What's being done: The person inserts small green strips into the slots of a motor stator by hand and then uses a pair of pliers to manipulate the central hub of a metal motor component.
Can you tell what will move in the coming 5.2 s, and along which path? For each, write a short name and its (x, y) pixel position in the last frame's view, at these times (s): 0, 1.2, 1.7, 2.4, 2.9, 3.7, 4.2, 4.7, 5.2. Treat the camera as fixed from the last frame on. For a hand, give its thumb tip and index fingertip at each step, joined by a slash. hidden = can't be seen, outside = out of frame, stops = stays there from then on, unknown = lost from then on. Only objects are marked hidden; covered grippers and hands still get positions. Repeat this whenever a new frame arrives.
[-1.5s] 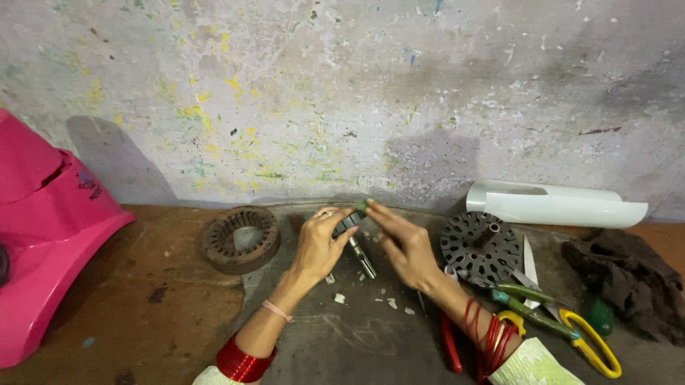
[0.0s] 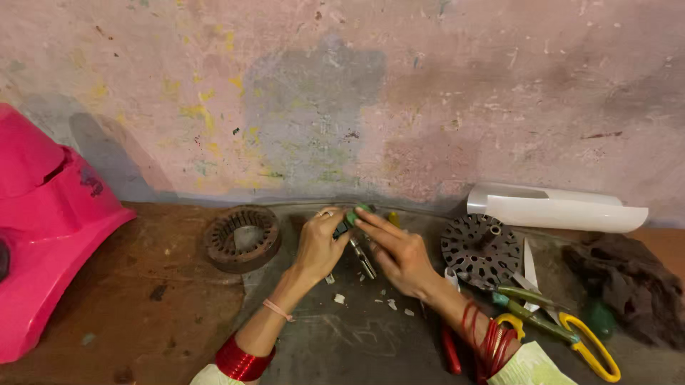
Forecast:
small green abrasive strip: (354, 216) (353, 214) (350, 218) (354, 212) (360, 209) (359, 208) (347, 220) (360, 209) (374, 204)
right hand: (381, 251)/(360, 222) (384, 245)/(359, 221) (378, 252)/(357, 229) (381, 244)/(361, 219) (377, 233)/(364, 210) (383, 237)/(364, 210) (377, 249)/(353, 229) (383, 234)/(363, 209) (389, 233)/(377, 203)

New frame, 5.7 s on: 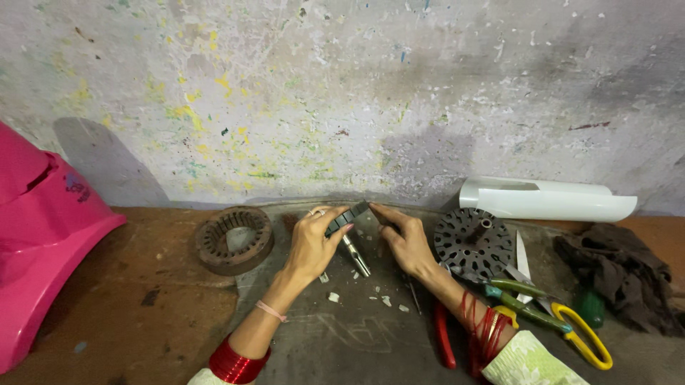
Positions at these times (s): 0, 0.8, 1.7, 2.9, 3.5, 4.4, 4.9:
small green abrasive strip: (368, 204) (367, 203) (364, 201) (365, 202) (340, 218) (344, 208) (357, 201)
right hand: (385, 232)/(374, 207) (384, 229)/(373, 204) (384, 228)/(367, 201) (386, 227)/(370, 203) (380, 253)/(348, 226) (384, 246)/(348, 213) (390, 239)/(360, 204)

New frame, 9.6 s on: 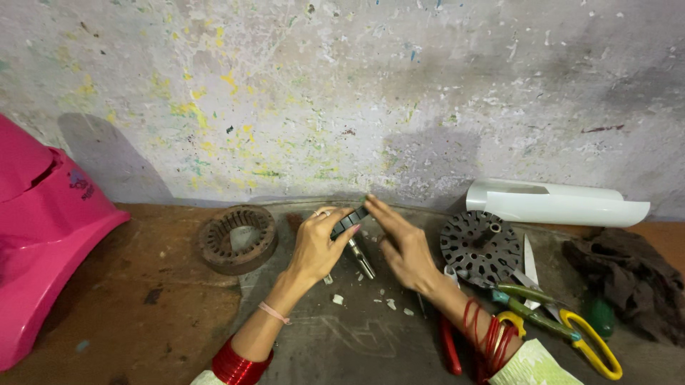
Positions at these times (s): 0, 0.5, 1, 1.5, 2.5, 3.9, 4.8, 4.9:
small green abrasive strip: (366, 200) (361, 203) (354, 206) (371, 200) (369, 197) (368, 200) (367, 201) (346, 219)
left hand: (355, 228)/(349, 210) (355, 228)/(348, 210) (351, 235)/(344, 207) (352, 229)/(346, 207) (340, 238)/(346, 216) (361, 235)/(357, 217) (363, 236)/(356, 219) (359, 237)/(353, 227)
right hand: (391, 240)/(364, 200) (393, 243)/(363, 204) (388, 250)/(359, 210) (391, 239)/(371, 200) (396, 238)/(375, 200) (392, 240)/(371, 202) (396, 242)/(367, 204) (385, 256)/(351, 226)

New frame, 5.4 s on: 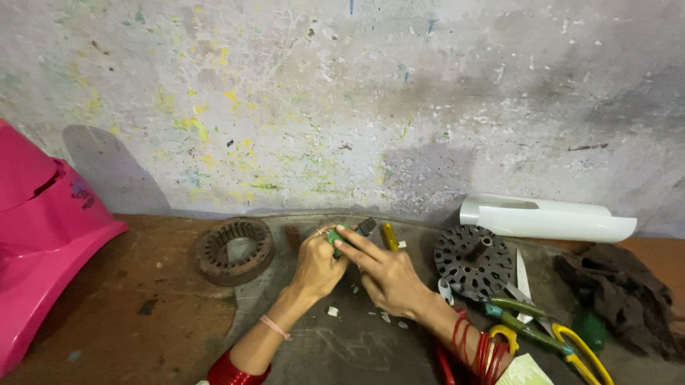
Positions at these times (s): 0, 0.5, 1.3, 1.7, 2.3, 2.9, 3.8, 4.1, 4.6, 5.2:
small green abrasive strip: (334, 236) (356, 217) (366, 209) (363, 210) (367, 209) (366, 210) (367, 210) (359, 214) (360, 213) (344, 226)
right hand: (373, 272)/(340, 241) (389, 257)/(361, 219) (391, 249)/(369, 207) (390, 249)/(364, 213) (389, 250)/(365, 216) (386, 249)/(367, 213) (388, 249)/(369, 208) (387, 254)/(361, 219) (389, 253)/(363, 217) (381, 265)/(350, 234)

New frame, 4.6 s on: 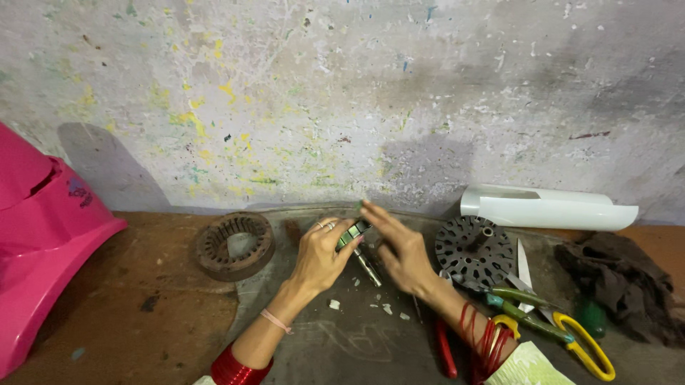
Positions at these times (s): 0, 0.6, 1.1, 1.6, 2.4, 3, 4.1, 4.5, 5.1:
small green abrasive strip: (361, 206) (344, 219) (367, 201) stops
left hand: (358, 238)/(351, 221) (356, 239)/(349, 235) (358, 238)/(354, 219) stops
right hand: (390, 245)/(363, 210) (383, 258)/(351, 227) (393, 240)/(372, 198) (392, 240)/(370, 200) (390, 243)/(366, 206) (392, 242)/(377, 201) (391, 241)/(371, 198) (376, 226)/(373, 196) (374, 226)/(373, 196)

